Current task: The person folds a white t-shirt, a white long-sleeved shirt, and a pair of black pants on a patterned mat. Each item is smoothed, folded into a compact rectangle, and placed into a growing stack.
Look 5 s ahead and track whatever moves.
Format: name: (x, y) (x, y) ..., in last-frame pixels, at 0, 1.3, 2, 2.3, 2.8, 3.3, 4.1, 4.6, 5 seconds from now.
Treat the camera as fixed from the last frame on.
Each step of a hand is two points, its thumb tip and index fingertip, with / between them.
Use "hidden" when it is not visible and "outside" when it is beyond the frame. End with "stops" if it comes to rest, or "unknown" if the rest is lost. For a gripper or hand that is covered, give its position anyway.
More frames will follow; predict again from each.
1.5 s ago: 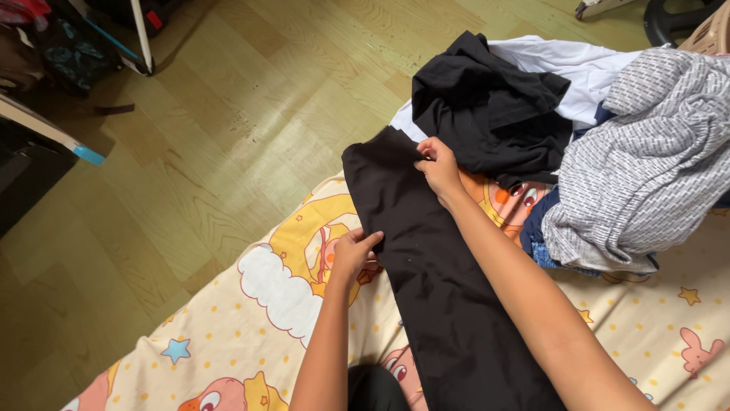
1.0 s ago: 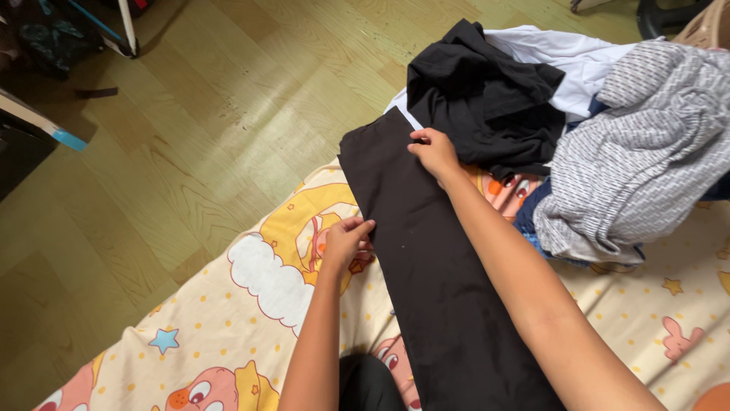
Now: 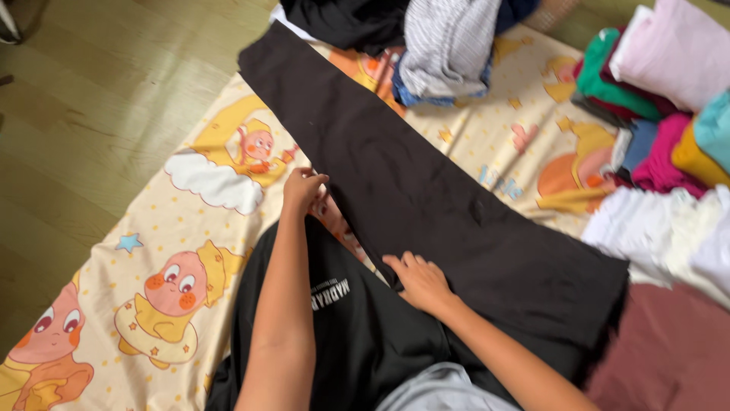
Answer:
black pants: (428, 205) (429, 199) (421, 194) (420, 189) (420, 188) (425, 193) (387, 158) (333, 132) (336, 127)
left hand: (325, 176)/(307, 169) (426, 280)/(438, 238) (431, 282)/(448, 243) (431, 283)/(451, 246) (430, 284)/(449, 247) (439, 285)/(451, 247) (421, 213)/(426, 221) (349, 174)/(366, 178) (349, 180)/(365, 194)
right hand: (395, 291)/(387, 255) (453, 241)/(452, 229) (533, 295)/(547, 277) (570, 322)/(624, 309) (570, 310)/(638, 292) (598, 308)/(641, 267) (412, 67)/(441, 39) (275, 25)/(309, 13) (353, 85)/(358, 69)

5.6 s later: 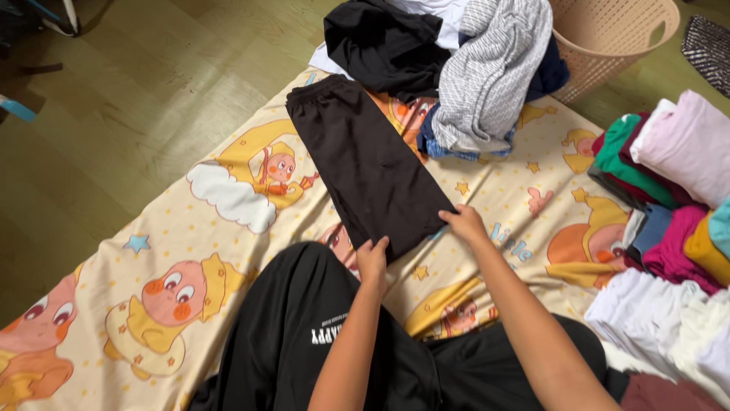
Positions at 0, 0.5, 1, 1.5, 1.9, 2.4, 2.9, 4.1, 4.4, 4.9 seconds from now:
black pants: (367, 169) (385, 202) (393, 205) (391, 209) (408, 233) (415, 232) (402, 199) (622, 348) outside outside
left hand: (386, 237)/(387, 241) (398, 279)/(382, 275) (430, 317)/(409, 263) (431, 311)/(406, 269) (410, 320)/(410, 305) (381, 233)/(380, 240) (358, 152)/(360, 164) (572, 302)/(546, 284) outside outside
right hand: (441, 213)/(445, 216) (470, 252)/(472, 246) (485, 269)/(463, 238) (475, 263)/(454, 247) (494, 288)/(477, 278) (484, 231)/(474, 225) (443, 158)/(438, 159) (684, 376)/(668, 354) outside outside

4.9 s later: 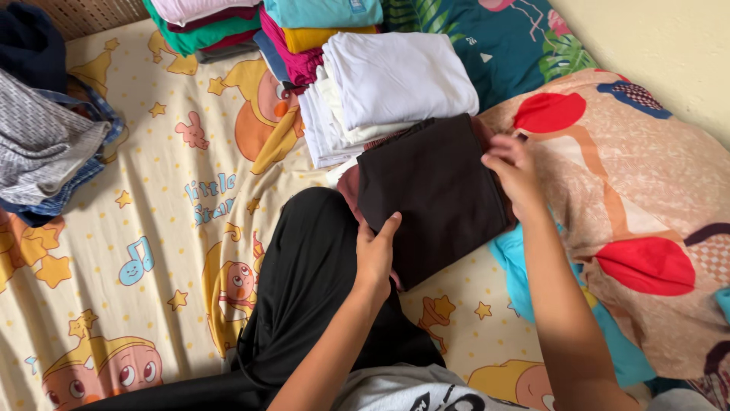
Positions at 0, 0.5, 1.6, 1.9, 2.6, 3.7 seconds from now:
black pants: (431, 196) (447, 193) (392, 199) stops
grey and white patterned garment: (43, 143) (43, 143) (43, 143) (43, 143) outside outside
left hand: (395, 214)/(382, 203) (447, 194)/(405, 155) (181, 246)/(152, 233) (113, 246)/(89, 240) (6, 287)/(5, 285) outside
right hand: (486, 156)/(492, 137) (417, 158)/(423, 136) (187, 225)/(177, 220) (97, 206)/(89, 189) (68, 353)/(47, 339) outside

